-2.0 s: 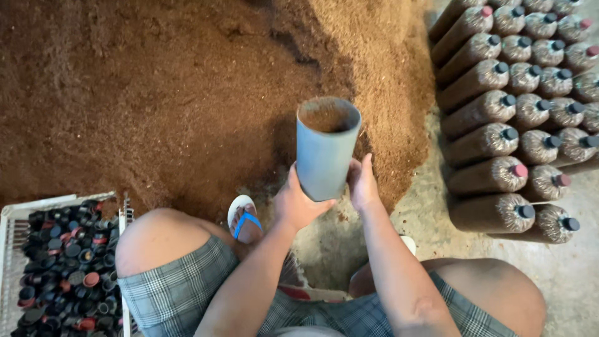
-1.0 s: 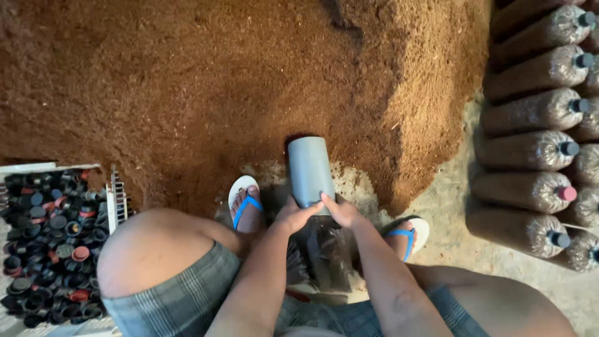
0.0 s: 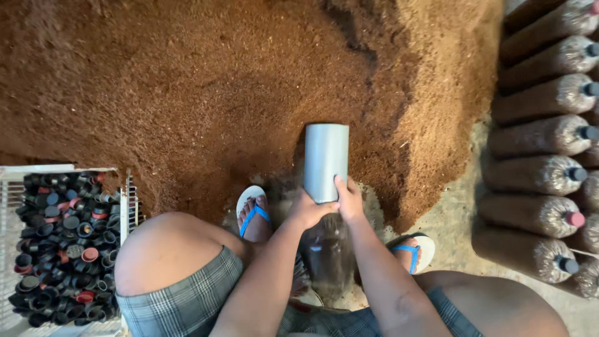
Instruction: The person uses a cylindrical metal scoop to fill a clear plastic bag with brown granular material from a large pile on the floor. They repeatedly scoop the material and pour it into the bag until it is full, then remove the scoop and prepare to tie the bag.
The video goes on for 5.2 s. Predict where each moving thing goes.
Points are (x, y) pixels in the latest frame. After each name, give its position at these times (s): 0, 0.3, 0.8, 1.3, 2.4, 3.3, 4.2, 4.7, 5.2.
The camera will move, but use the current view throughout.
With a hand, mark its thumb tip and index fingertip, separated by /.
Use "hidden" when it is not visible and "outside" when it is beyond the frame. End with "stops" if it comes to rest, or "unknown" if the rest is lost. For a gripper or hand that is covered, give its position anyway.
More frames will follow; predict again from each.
gray cylindrical scoop: (326, 162) (343, 152) (364, 172) (349, 169) (306, 191) (296, 178) (332, 160) (357, 164) (363, 164)
clear plastic bag: (328, 253) (335, 255) hidden hidden (333, 274) (324, 257) (328, 254) (332, 237) hidden
left hand: (344, 202)/(311, 189) (351, 209)/(313, 168) (354, 230)/(317, 173) (350, 230)/(315, 175) (325, 217)/(297, 223) (322, 211)/(287, 206) (344, 213)/(304, 171) (350, 224)/(313, 169) (355, 224)/(313, 173)
right hand: (337, 176)/(338, 175) (374, 163)/(352, 156) (406, 167)/(379, 159) (389, 182)/(353, 167) (317, 208)/(328, 210) (304, 183)/(313, 190) (366, 164)/(343, 164) (390, 165)/(364, 159) (390, 164)/(371, 165)

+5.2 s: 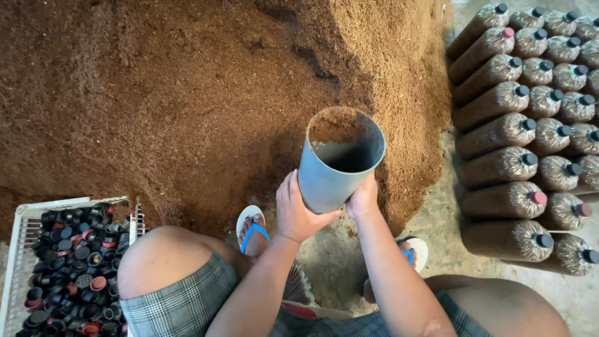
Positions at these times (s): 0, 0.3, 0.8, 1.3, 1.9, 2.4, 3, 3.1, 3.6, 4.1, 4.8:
gray cylindrical scoop: (339, 161) (325, 169) (341, 178) (332, 171) (314, 158) (302, 206) (277, 195) (277, 193) (285, 188) (297, 163) (344, 167)
clear plastic bag: hidden hidden hidden hidden (329, 243) (335, 275) (314, 260) (315, 260) (318, 260) (315, 242) hidden
left hand: (338, 212)/(296, 169) (326, 225)/(289, 175) (335, 223)/(299, 178) (333, 222)/(298, 177) (331, 205)/(302, 189) (328, 226)/(311, 245) (305, 213)/(288, 228) (305, 213)/(283, 229) (310, 211)/(290, 222) (318, 198)/(289, 195) (342, 223)/(307, 183)
right hand: (362, 160)/(347, 165) (361, 173)/(345, 176) (358, 166)/(340, 166) (353, 167)/(332, 166) (339, 177)/(327, 174) (305, 226)/(320, 231) (292, 210)/(308, 216) (294, 209)/(308, 216) (292, 203)/(305, 209) (309, 187)/(312, 182) (358, 168)/(340, 170)

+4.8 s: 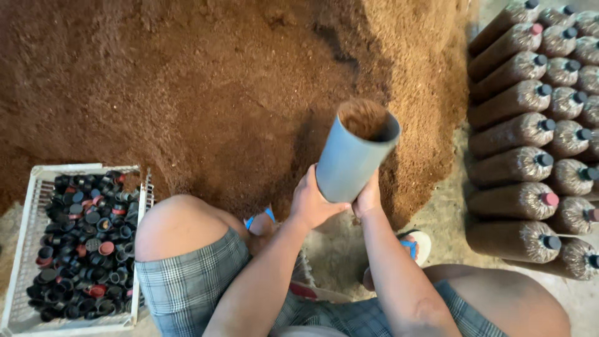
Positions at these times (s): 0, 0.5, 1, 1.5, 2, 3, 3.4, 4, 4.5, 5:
gray cylindrical scoop: (356, 153) (356, 156) (375, 138) (357, 166) (354, 148) (314, 170) (319, 161) (351, 147) (375, 149) (365, 150)
clear plastic bag: hidden hidden hidden hidden (346, 231) (329, 244) (331, 246) (338, 215) hidden hidden
left hand: (349, 207)/(317, 165) (347, 205)/(319, 160) (360, 197)/(332, 146) (348, 212)/(323, 164) (361, 198)/(327, 175) (324, 191)/(304, 202) (334, 190)/(306, 192) (353, 197)/(318, 159) (363, 206)/(331, 152) (360, 201)/(324, 153)
right hand: (370, 154)/(351, 156) (374, 161)/(364, 162) (390, 163)/(372, 164) (404, 165)/(378, 163) (384, 164)/(355, 166) (325, 188)/(338, 197) (329, 185)/(338, 190) (376, 152)/(358, 159) (387, 154)/(372, 156) (378, 157)/(362, 159)

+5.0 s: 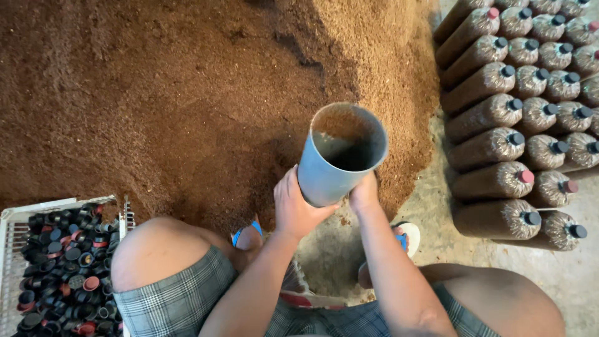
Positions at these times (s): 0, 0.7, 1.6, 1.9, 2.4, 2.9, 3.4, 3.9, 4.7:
gray cylindrical scoop: (340, 155) (331, 162) (332, 154) (332, 153) (384, 130) (396, 151) (383, 147) (379, 174) (373, 205)
left hand: (339, 208)/(297, 165) (330, 213)/(294, 170) (332, 209)/(298, 170) (332, 209)/(296, 167) (317, 161)/(310, 150) (363, 161)/(350, 167) (345, 170)/(332, 176) (350, 169)/(341, 163) (314, 184)/(292, 188)
right hand: (353, 161)/(340, 164) (354, 158)/(336, 158) (319, 181)/(369, 124) (324, 179)/(381, 129) (364, 162)/(444, 129) (352, 194)/(395, 164) (361, 201)/(373, 168) (382, 189)/(376, 183) (360, 221)/(383, 193)

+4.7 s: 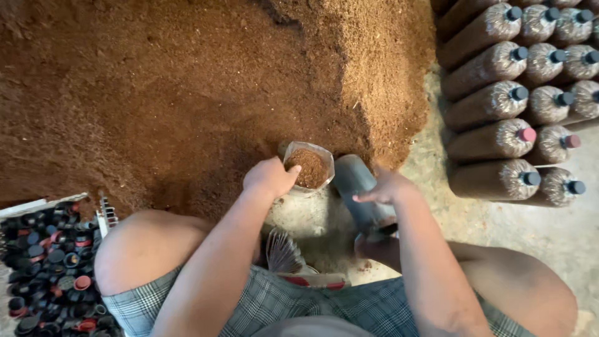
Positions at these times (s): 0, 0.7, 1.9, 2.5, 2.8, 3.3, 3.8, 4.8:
gray cylindrical scoop: (365, 197) (313, 214) stops
clear plastic bag: (308, 168) (308, 159) (312, 147) (322, 139) (307, 141) (316, 135) (312, 148) (310, 147)
left hand: (300, 167)/(278, 172) (286, 154)/(278, 173) (302, 149)/(284, 161) (299, 129)/(292, 146) (302, 144)/(282, 151) (294, 133)/(290, 150) (306, 135)/(280, 126) (298, 135)/(284, 133)
right hand: (353, 199)/(376, 166) (329, 163)/(329, 173) (330, 148)/(345, 152) (350, 145)/(346, 154) (316, 145)/(335, 155) (343, 149)/(340, 158) (324, 146)/(337, 159) (326, 148)/(337, 149)

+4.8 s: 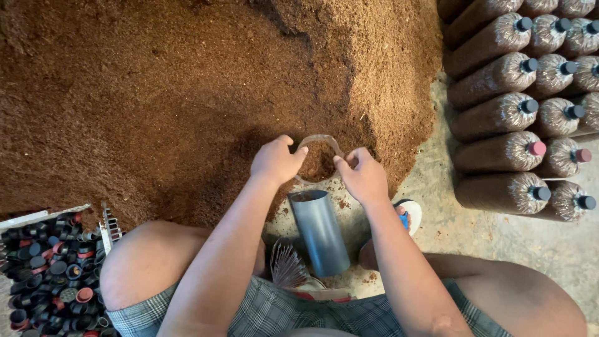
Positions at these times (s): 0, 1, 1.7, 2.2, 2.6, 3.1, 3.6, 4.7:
clear plastic bag: (318, 160) (309, 165) (315, 169) (320, 167) (316, 168) (315, 169) (326, 146) (310, 166)
left hand: (307, 149)/(292, 146) (284, 166)/(274, 139) (315, 175)/(314, 172) (314, 164)/(315, 167) (318, 168)/(313, 147) (307, 167)/(313, 150) (317, 144)/(323, 135) (310, 157)/(308, 153)
right hand: (335, 162)/(346, 162) (319, 152)/(318, 150) (323, 168)/(317, 168) (316, 192)/(333, 138) (318, 169)/(317, 166) (319, 160)/(325, 161) (328, 137)/(330, 141) (314, 160)/(317, 163)

